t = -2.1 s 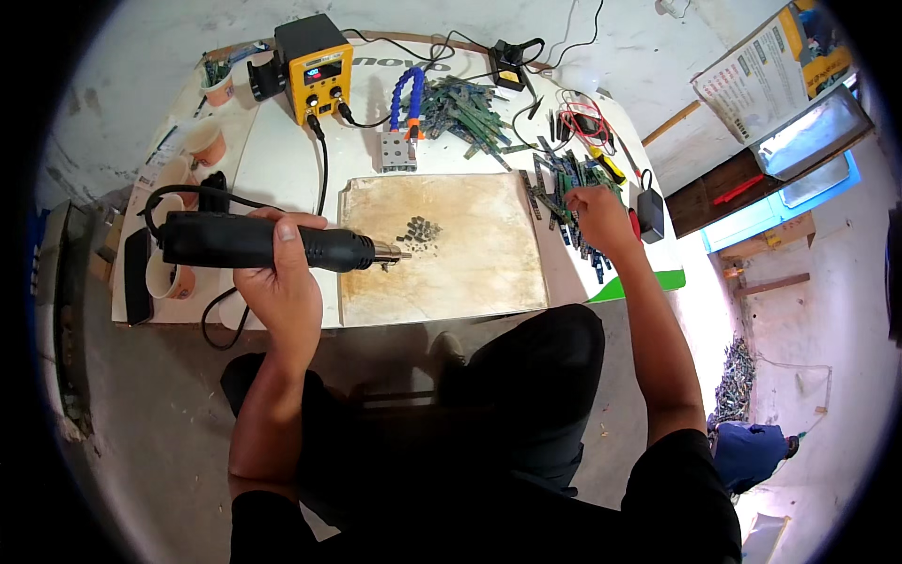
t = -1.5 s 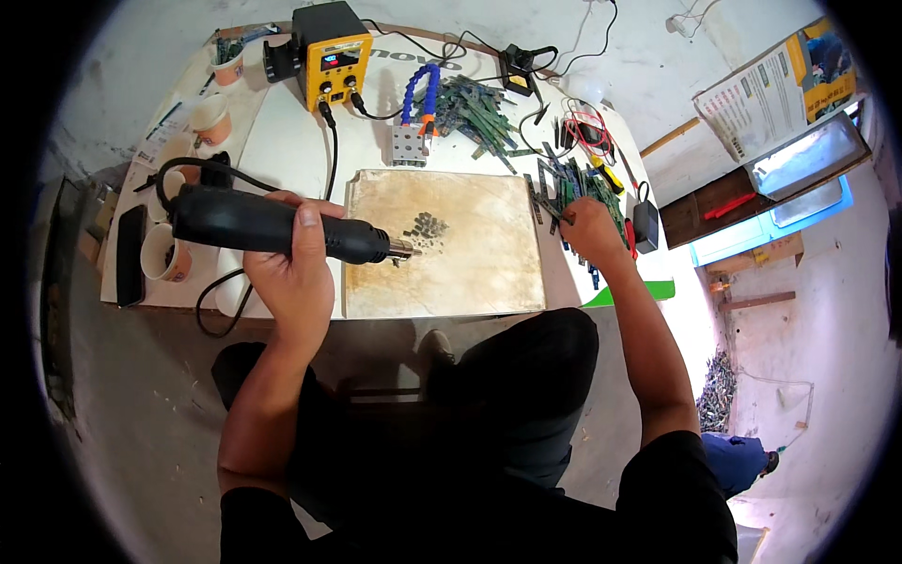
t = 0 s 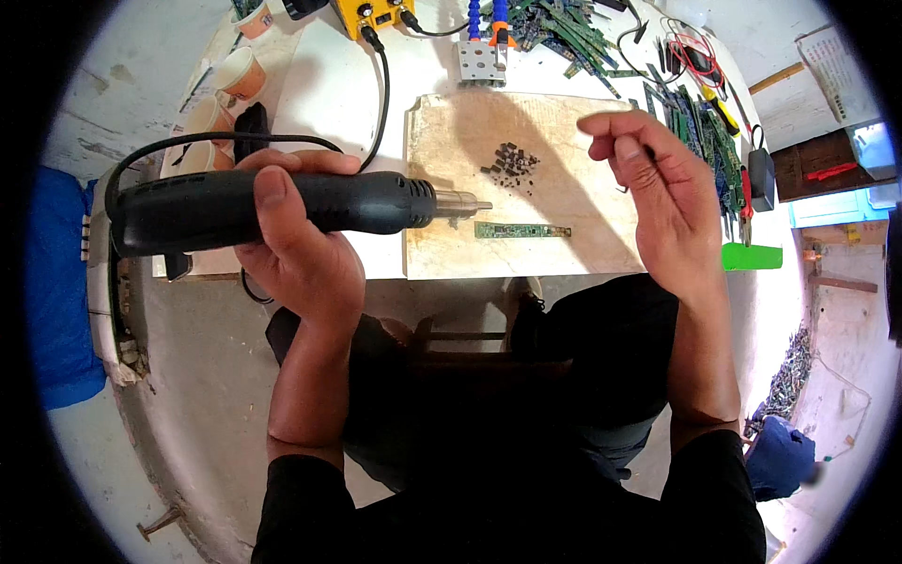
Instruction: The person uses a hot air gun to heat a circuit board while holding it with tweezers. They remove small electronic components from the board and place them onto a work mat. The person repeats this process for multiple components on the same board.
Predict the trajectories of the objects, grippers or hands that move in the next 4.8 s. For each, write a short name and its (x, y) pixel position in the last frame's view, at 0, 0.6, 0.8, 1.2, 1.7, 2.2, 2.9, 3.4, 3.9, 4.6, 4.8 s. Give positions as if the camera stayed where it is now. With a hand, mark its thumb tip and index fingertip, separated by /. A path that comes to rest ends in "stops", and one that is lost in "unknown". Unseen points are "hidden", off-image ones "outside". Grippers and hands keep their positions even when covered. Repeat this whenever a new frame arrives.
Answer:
black curved tweezers: (641, 162) (600, 198) (598, 203) (566, 185) (553, 181) (564, 179) (550, 197) (543, 201) (535, 212) (528, 216) (528, 216)
left hand: (271, 176)/(293, 152) (315, 163)/(320, 155) (317, 165)/(321, 155) (328, 165)/(330, 157) (330, 161)/(338, 161) (333, 164)/(354, 170) (341, 161)/(356, 169) (330, 162)/(340, 159) (337, 162)/(351, 165) stops
right hand: (618, 144)/(594, 131) (614, 162)/(560, 156) (609, 171)/(565, 164) (580, 176)/(556, 174) (554, 191)/(546, 173) (560, 190)/(555, 172) (549, 205)/(548, 188) (545, 211)/(545, 197) (534, 221)/(537, 208) (530, 224)/(532, 214) (529, 225)/(531, 216)

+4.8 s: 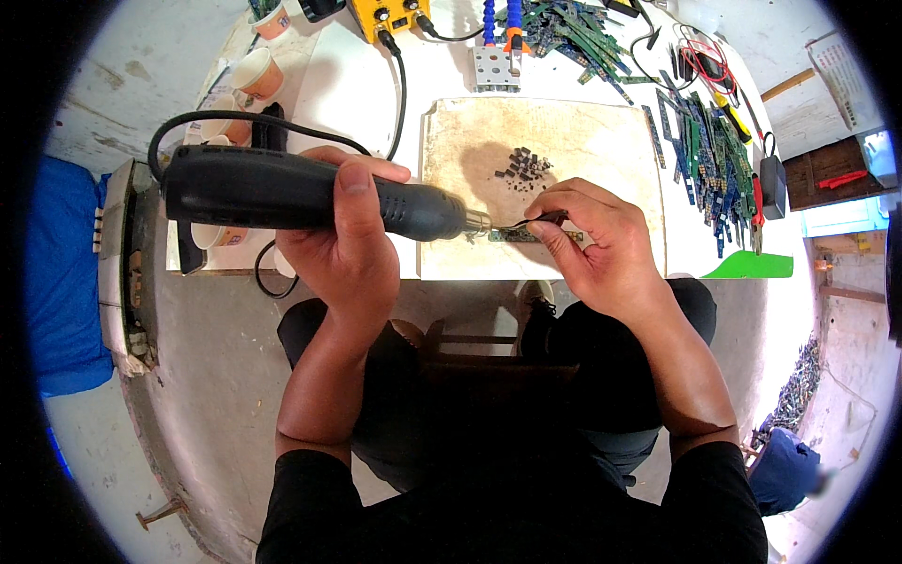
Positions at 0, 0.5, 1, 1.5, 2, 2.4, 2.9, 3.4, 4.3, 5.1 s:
black curved tweezers: (540, 220) (537, 220) (539, 219) (539, 219) (557, 186) (547, 215) (541, 229) stops
left hand: (351, 160)/(374, 168) (358, 162)/(376, 168) (354, 163)/(371, 165) (357, 162)/(372, 169) (347, 162)/(360, 165) (337, 162)/(352, 164) (342, 161)/(366, 167) (345, 159)/(363, 158) stops
right hand: (541, 229)/(543, 219) (540, 228)/(542, 219) (542, 226)/(544, 219) (543, 226)/(545, 219) (558, 195)/(557, 183) (551, 222)/(550, 213) (546, 236)/(544, 227) stops

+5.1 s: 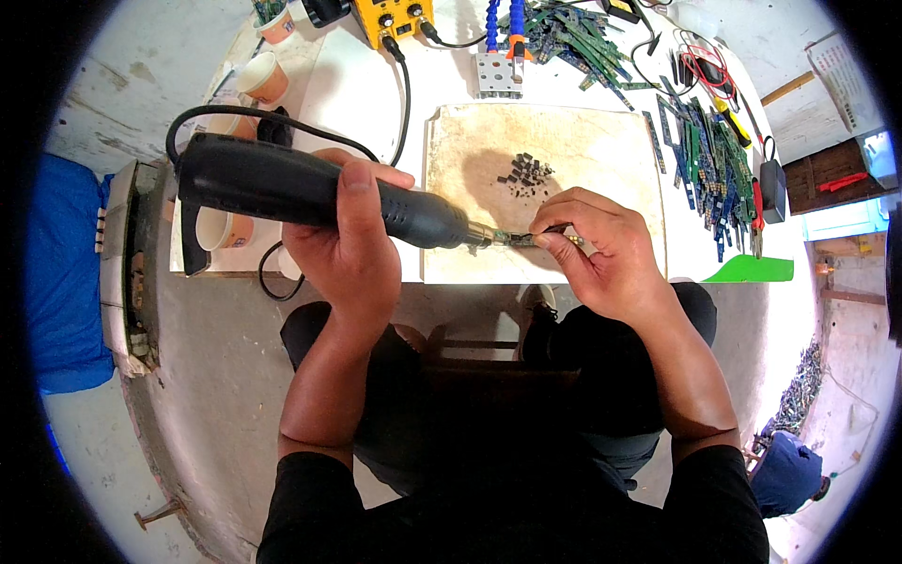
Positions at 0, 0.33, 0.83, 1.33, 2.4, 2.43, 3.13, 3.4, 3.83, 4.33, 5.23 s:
black curved tweezers: (541, 233) (540, 235) (539, 238) (539, 230) (537, 232) (539, 228) (556, 201) (551, 212) (536, 227) stops
left hand: (357, 163)/(373, 164) (352, 166)/(367, 169) (349, 166)/(367, 172) (352, 165)/(369, 167) (351, 162)/(365, 164) (350, 162)/(364, 163) (347, 162)/(365, 169) (341, 160)/(356, 157) (333, 155)/(352, 160) (334, 156)/(357, 159) (342, 156)/(360, 161)
right hand: (551, 240)/(547, 232) (551, 239)/(545, 233) (550, 241)/(544, 235) (548, 238)/(544, 231) (548, 235)/(543, 227) (550, 231)/(546, 222) (558, 208)/(557, 194) (556, 217)/(555, 205) (544, 232)/(543, 224) stops

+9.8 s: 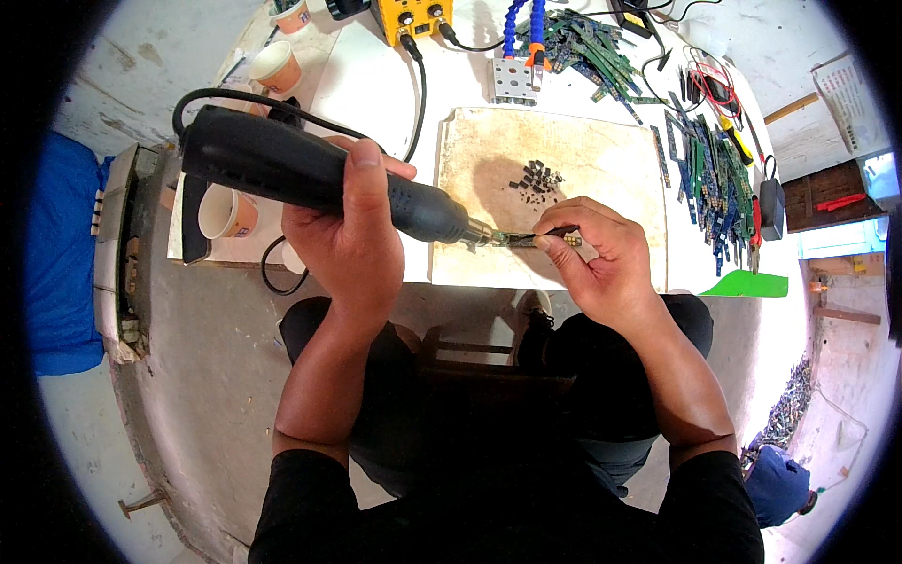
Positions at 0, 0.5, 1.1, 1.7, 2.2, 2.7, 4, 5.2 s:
black curved tweezers: (544, 233) (545, 231) (545, 232) (569, 205) (552, 232) (546, 238) (578, 203) (552, 230)
left hand: (366, 146)/(374, 151) (365, 147)/(372, 151) (360, 146)/(375, 154) (363, 149)/(378, 155) (370, 151)/(384, 156) (370, 150)/(385, 160) (378, 152)/(394, 161) (383, 153)/(397, 161)
right hand: (545, 243)/(546, 235) (548, 239)/(548, 230) (549, 238)/(548, 230) (568, 210)/(570, 198) (557, 240)/(558, 231) (553, 246)/(552, 237) (576, 213)/(578, 201) (556, 237)/(558, 231)

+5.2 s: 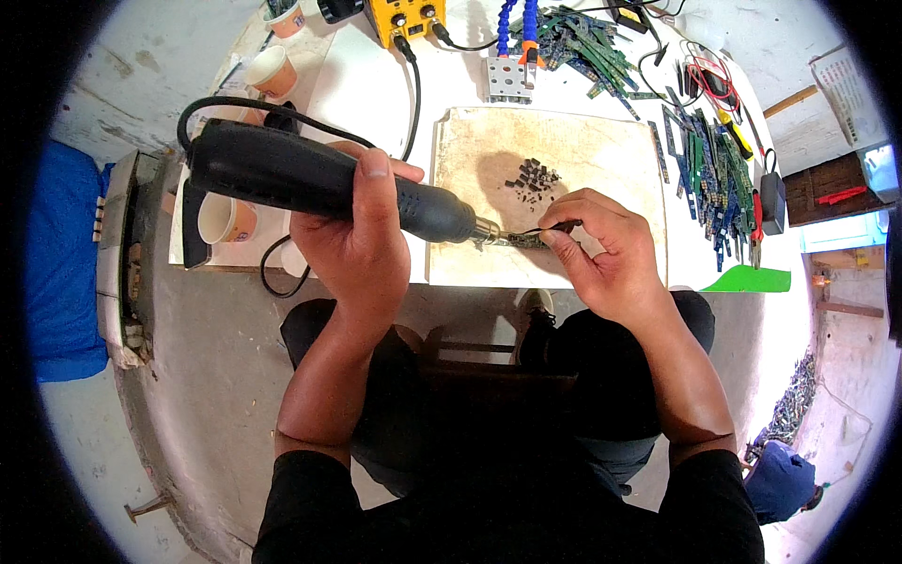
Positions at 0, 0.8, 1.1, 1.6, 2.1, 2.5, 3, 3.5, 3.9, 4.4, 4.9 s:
black curved tweezers: (548, 228) (547, 228) (548, 228) (550, 228) (590, 212) (582, 220) (580, 219) (592, 221) (584, 221) (575, 224) (564, 234)
left hand: (375, 156)/(390, 163) (370, 155)/(387, 159) (374, 158)/(390, 160) (377, 154)/(387, 158) (386, 157)/(400, 160) (380, 159)/(396, 161) (374, 159)/(395, 166) (356, 158)/(380, 161) (355, 158)/(383, 165) (358, 160)/(380, 161) (380, 161)/(394, 163)
right hand: (553, 236)/(554, 229) (554, 234)/(554, 228) (553, 233)/(554, 229) (555, 233)/(556, 226) (590, 220)/(592, 209) (587, 223)/(589, 215) (585, 225)/(584, 216) (589, 235)/(591, 226) (588, 227)/(589, 218) (578, 231)/(581, 222) (568, 242)/(571, 233)

